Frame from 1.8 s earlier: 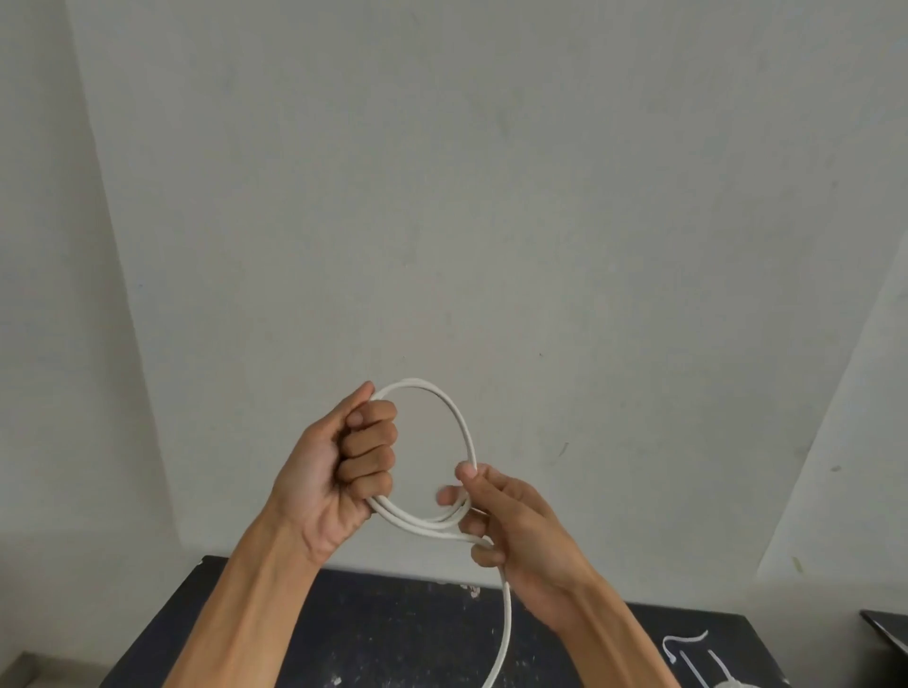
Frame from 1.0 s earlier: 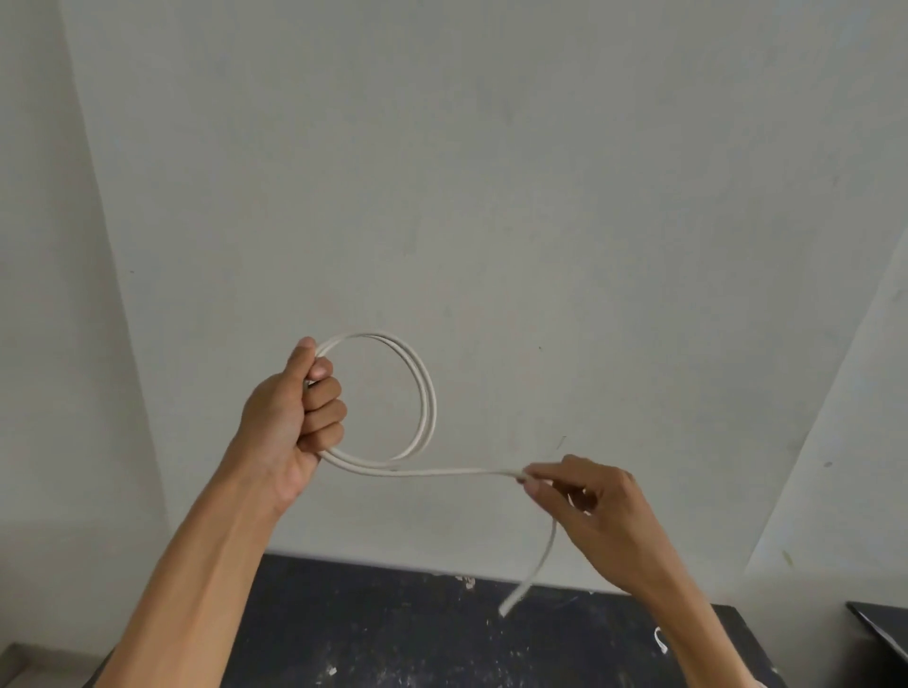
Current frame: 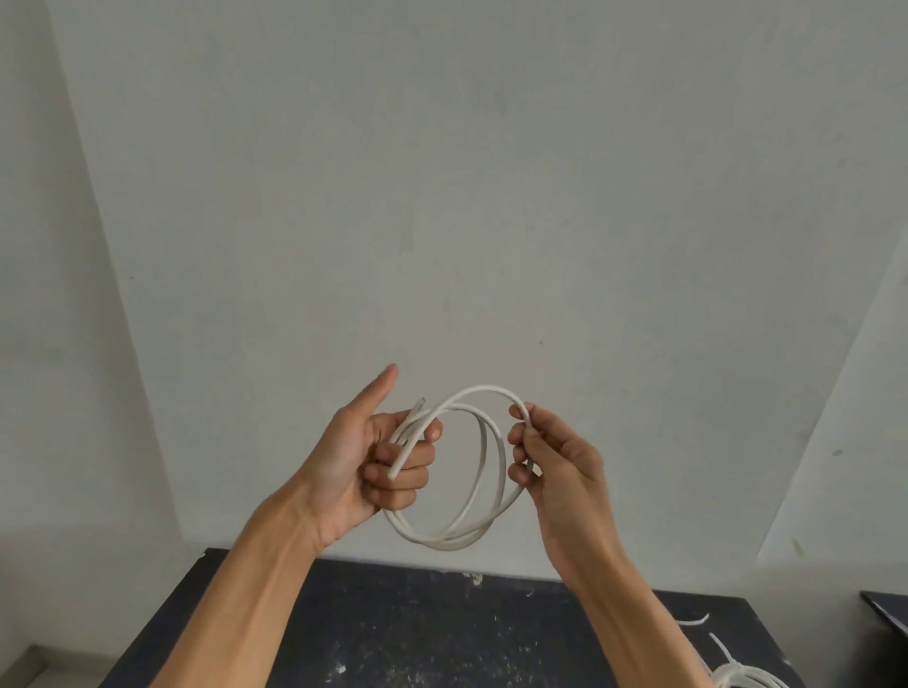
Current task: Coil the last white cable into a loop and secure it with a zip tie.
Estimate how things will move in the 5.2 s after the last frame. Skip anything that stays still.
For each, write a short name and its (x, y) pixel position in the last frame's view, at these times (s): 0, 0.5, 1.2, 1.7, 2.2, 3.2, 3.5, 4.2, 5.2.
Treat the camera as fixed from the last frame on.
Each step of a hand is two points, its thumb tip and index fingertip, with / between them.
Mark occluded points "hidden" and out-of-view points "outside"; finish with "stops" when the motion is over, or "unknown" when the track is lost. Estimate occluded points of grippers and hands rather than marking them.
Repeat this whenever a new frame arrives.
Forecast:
short white cable: (451, 467) (459, 482) (476, 485) (501, 482) (545, 487) (659, 624) (647, 646) (625, 616) (529, 584)
white zip tie: (687, 623) (687, 623) (687, 623) (687, 623) hidden hidden (682, 618) (643, 576) (537, 536)
left hand: (405, 369)/(426, 439) (445, 400)/(421, 456) (445, 414)/(453, 446) (468, 416)/(483, 445) (508, 409)/(517, 466) (629, 576)/(640, 590) (608, 606)/(621, 619) (591, 580)/(603, 593) (515, 510)/(519, 569)
right hand: (526, 435)/(504, 418) (517, 422)/(482, 430) (538, 415)/(518, 445) (571, 405)/(547, 453) (616, 416)/(592, 466) (687, 592)/(664, 613) (677, 639)/(677, 652) (644, 597)/(640, 596) (558, 571)/(545, 558)

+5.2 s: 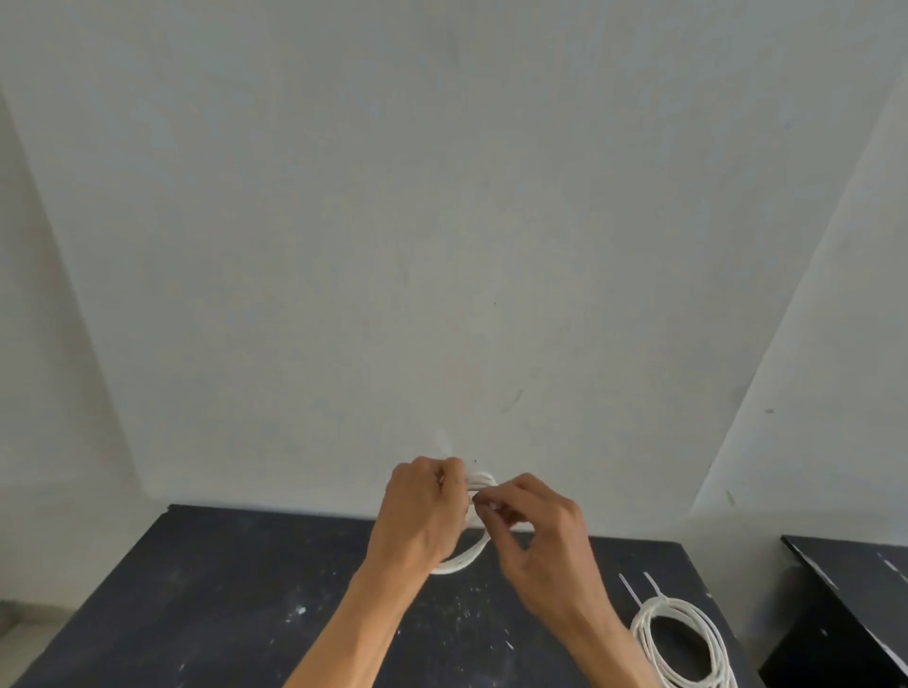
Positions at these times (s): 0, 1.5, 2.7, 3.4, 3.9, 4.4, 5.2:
short white cable: (457, 522) (501, 494) (490, 487) (484, 474) (497, 458) (501, 440) (498, 452)
white zip tie: (465, 479) (509, 419) (454, 429) (478, 409) (521, 405) (527, 388) (489, 390)
left hand: (448, 457)/(449, 509) (510, 415)/(521, 404) (447, 401)/(470, 421) (469, 389)/(486, 380) (495, 389)/(510, 366) (496, 366)/(509, 342) (453, 356)/(478, 352)
right hand: (485, 511)/(473, 499) (533, 427)/(550, 395) (511, 482)/(492, 479) (492, 443)/(516, 409) (543, 389)/(533, 362) (549, 391)/(557, 375) (556, 375)/(522, 380)

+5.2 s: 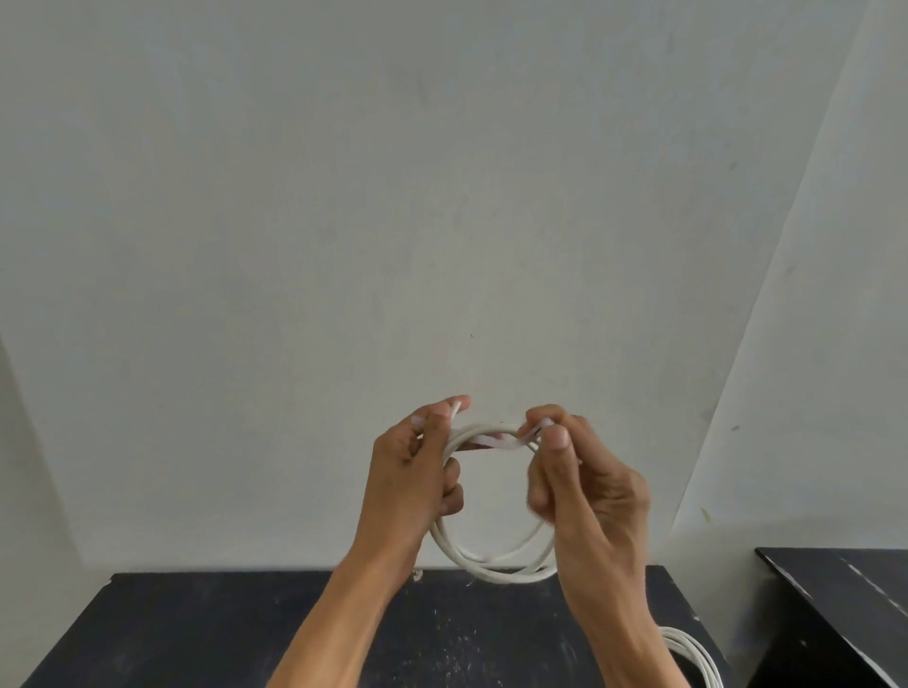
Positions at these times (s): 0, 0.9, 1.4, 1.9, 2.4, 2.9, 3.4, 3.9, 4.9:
short white cable: (497, 502) (458, 554) (473, 547) (475, 519) (483, 516) (484, 515) (490, 521) (494, 522) (477, 564)
white zip tie: (491, 441) (476, 500) (467, 487) (475, 433) (492, 448) (507, 452) (517, 459) (518, 461) (500, 487)
left hand: (444, 401)/(468, 395) (461, 430)/(472, 462) (453, 448)/(469, 484) (479, 433)/(487, 428) (488, 446)/(499, 402) (486, 453)/(510, 427) (496, 459)/(519, 440) (494, 458)/(518, 443) (501, 470)/(514, 447)
right hand: (558, 421)/(523, 427) (486, 506)/(462, 507) (511, 506)/(487, 497) (505, 474)/(523, 433) (511, 467)/(523, 438) (523, 467)/(530, 443) (530, 470)/(540, 449) (534, 471)/(542, 449) (501, 459)/(494, 446)

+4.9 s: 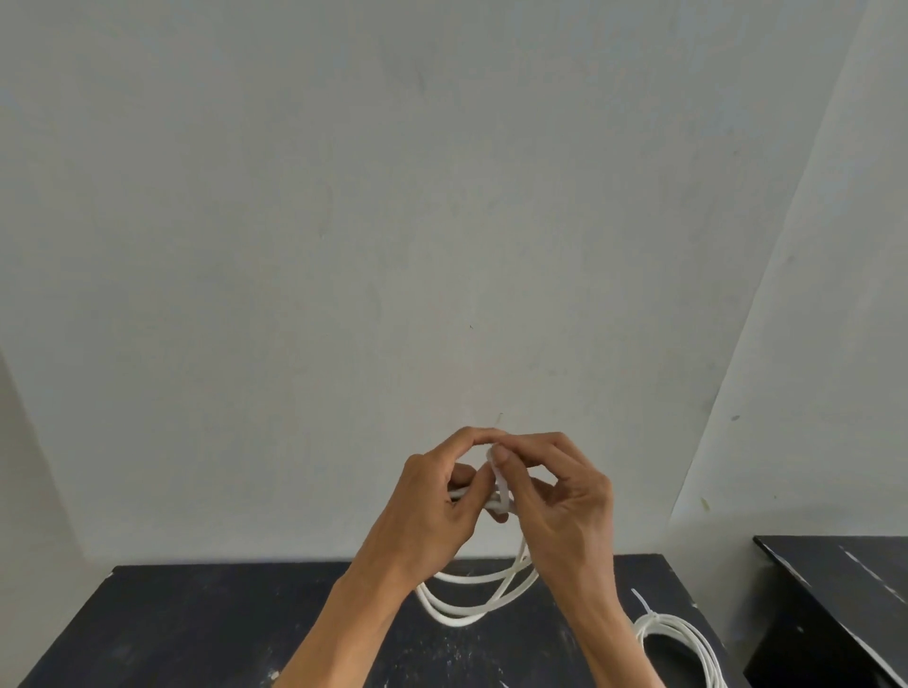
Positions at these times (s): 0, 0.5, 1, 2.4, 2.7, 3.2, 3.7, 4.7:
short white cable: (477, 556) (492, 570) (487, 561) (483, 486) (483, 460) (489, 489) (509, 458) (669, 590)
white zip tie: (499, 478) (511, 482) (515, 476) (518, 397) (519, 382) (502, 381) (459, 360) (649, 516)
left hand: (501, 461)/(514, 438) (506, 468)/(507, 458) (522, 484)/(515, 486) (512, 425)/(508, 435) (507, 410)/(504, 411) (497, 394)/(502, 388) (441, 387)/(476, 398) (621, 553)/(620, 527)
right hand: (501, 450)/(493, 438) (505, 455)/(494, 447) (518, 448)/(511, 448) (514, 372)/(496, 421) (520, 355)/(499, 406) (501, 358)/(472, 366) (554, 390)/(537, 401) (722, 593)/(706, 589)

